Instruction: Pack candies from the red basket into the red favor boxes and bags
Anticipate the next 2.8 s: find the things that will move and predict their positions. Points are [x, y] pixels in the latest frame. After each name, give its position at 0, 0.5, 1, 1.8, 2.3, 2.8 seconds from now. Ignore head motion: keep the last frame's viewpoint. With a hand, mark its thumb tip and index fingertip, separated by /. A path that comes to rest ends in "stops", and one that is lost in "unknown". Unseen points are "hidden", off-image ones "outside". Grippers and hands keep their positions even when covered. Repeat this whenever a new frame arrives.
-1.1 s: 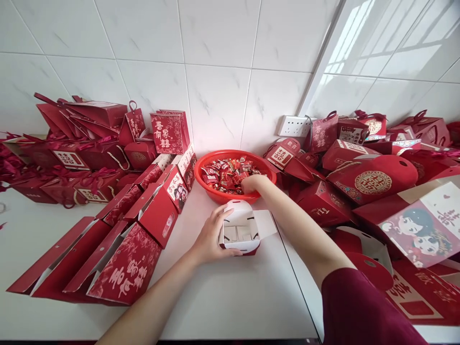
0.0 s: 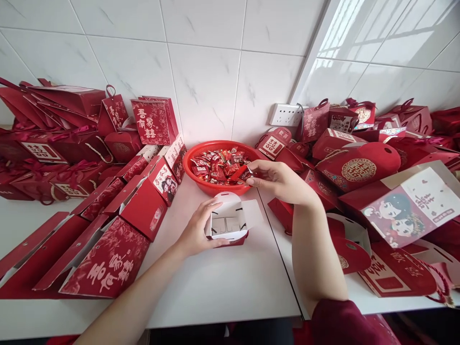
dark red candy packet: [241, 174] [272, 183] [225, 226] stops
red candy packet with colorful dots: hidden hidden hidden hidden [223, 172] [241, 164]
left hand: [228, 243]/[223, 204] [229, 254]/[223, 214] [229, 243]/[226, 207] [226, 248]/[226, 215] [224, 245]/[223, 213] [225, 240]/[223, 208]
right hand: [249, 180]/[244, 176] [270, 194]/[264, 178] [253, 191]/[247, 192] [229, 192]/[227, 188] [222, 178]/[221, 174] [237, 172]/[229, 162]

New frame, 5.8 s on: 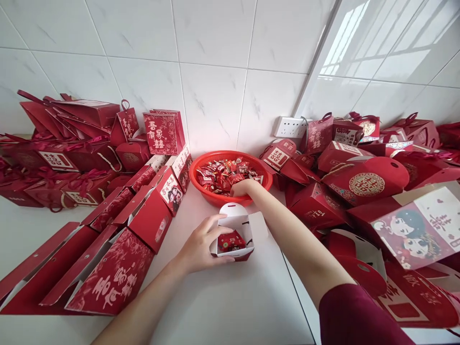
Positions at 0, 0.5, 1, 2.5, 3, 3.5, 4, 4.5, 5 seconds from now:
small red favor box with slotted flaps: [234, 235] [232, 235] [232, 234] [232, 236] [232, 236] [226, 250] [236, 250] [234, 264] [98, 130]
small red wrapped candy: hidden hidden [221, 185] [229, 236] hidden hidden hidden hidden hidden
left hand: [233, 261]/[234, 233] [232, 258]/[231, 231] [232, 258]/[232, 232] [193, 211]/[196, 208] [216, 236]/[230, 229] [217, 224]/[212, 209] [241, 281]/[238, 228] [239, 279]/[247, 246] [90, 103]/[95, 85]
right hand: [232, 202]/[234, 202] [218, 188]/[216, 191] [221, 188]/[217, 190] [261, 201]/[255, 203] [251, 242]/[238, 235] unknown

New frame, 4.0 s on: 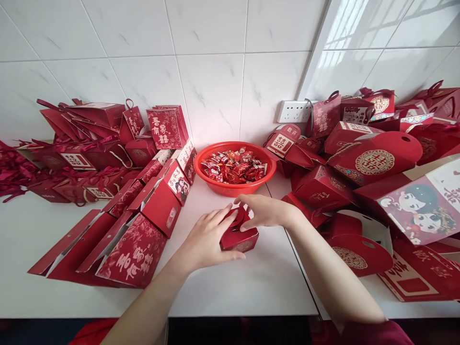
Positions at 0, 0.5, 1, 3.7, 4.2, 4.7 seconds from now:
small red favor box with slotted flaps: [239, 231] [238, 244] [98, 120] [132, 154] stops
large red box with round gold emblem: [375, 159] [375, 159] [375, 159] [380, 145] [439, 135] [434, 143]
left hand: [243, 256]/[239, 210] [241, 254]/[248, 226] [90, 97]/[93, 80] unknown
right hand: [242, 230]/[234, 206] [255, 217]/[250, 206] [274, 203]/[269, 194] [350, 150]/[341, 147] [352, 138]/[397, 123] [357, 135]/[361, 124]

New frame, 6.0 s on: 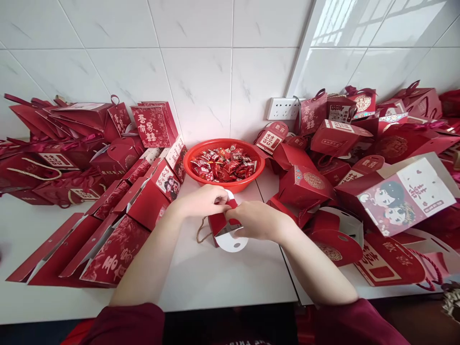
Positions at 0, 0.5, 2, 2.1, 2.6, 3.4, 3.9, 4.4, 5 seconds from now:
small red favor box with rope handle: [226, 226] [231, 213] [231, 215] [232, 216] [230, 214] [224, 217] [227, 212] [225, 209] [229, 213]
red and white patterned candy: hidden hidden hidden hidden hidden hidden [218, 154] [238, 182] [224, 219]
left hand: [226, 207]/[221, 209] [225, 224]/[222, 219] [231, 234]/[230, 199] [232, 235]/[228, 196] [228, 231]/[224, 197] [228, 237]/[225, 200] [227, 231]/[224, 196] [227, 225]/[220, 191] [228, 233]/[227, 202]
right hand: [237, 234]/[236, 228] [240, 223]/[240, 217] [238, 200]/[234, 197] [238, 202]/[229, 195] [234, 193]/[235, 196] [202, 163]/[203, 159] [212, 151]/[209, 153] [236, 190]/[231, 183] [241, 155]/[235, 159]

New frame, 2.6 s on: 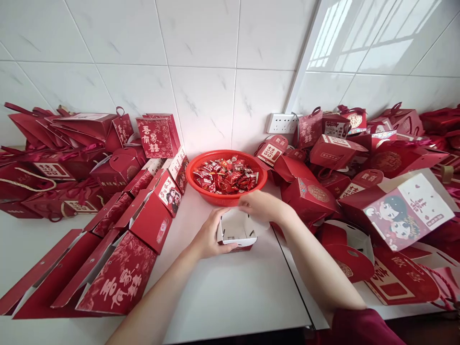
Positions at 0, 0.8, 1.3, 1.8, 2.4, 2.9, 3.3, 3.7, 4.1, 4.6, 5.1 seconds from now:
red and white patterned candy: hidden hidden [224, 166] [246, 194] [232, 233] stops
cream snack packet: hidden hidden hidden [230, 160] [230, 160] [227, 162] [226, 161] [222, 166] [247, 197] [238, 190] [248, 190]
left hand: [235, 246]/[231, 209] [235, 253]/[232, 212] [235, 246]/[231, 209] [234, 240]/[227, 203] [236, 249]/[234, 215] [235, 249]/[233, 215] [236, 250]/[234, 216] [237, 249]/[234, 211] [229, 206]/[231, 202] [238, 187]/[235, 190] [229, 189]/[229, 191]
right hand: [240, 205]/[241, 208] [205, 173]/[206, 169] [219, 163]/[215, 164] [246, 203]/[240, 196] [248, 167]/[241, 170] [230, 166]/[231, 155] [225, 164]/[230, 167] [224, 169]/[224, 176] [251, 206]/[245, 203] [242, 194]/[234, 187] [254, 198]/[243, 178]

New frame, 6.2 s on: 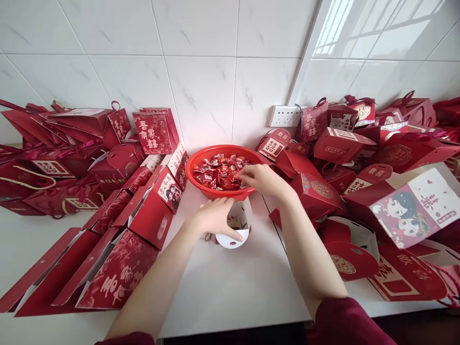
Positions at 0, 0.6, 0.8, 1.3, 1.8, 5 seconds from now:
small red favor box with rope handle: [231, 225] [229, 219] [228, 220] [230, 213] [233, 224] [228, 226]
small orange wrapped candy: hidden hidden hidden [232, 168] [245, 186] [226, 236]
left hand: [239, 240]/[236, 206] [253, 235]/[255, 227] [254, 234]/[258, 224] [257, 239]/[268, 230] [223, 217]/[211, 219] [220, 152]/[217, 156]
right hand: [241, 182]/[238, 187] [219, 169]/[222, 167] [222, 167]/[225, 166] [229, 168]/[230, 178] [248, 195]/[246, 200] unknown

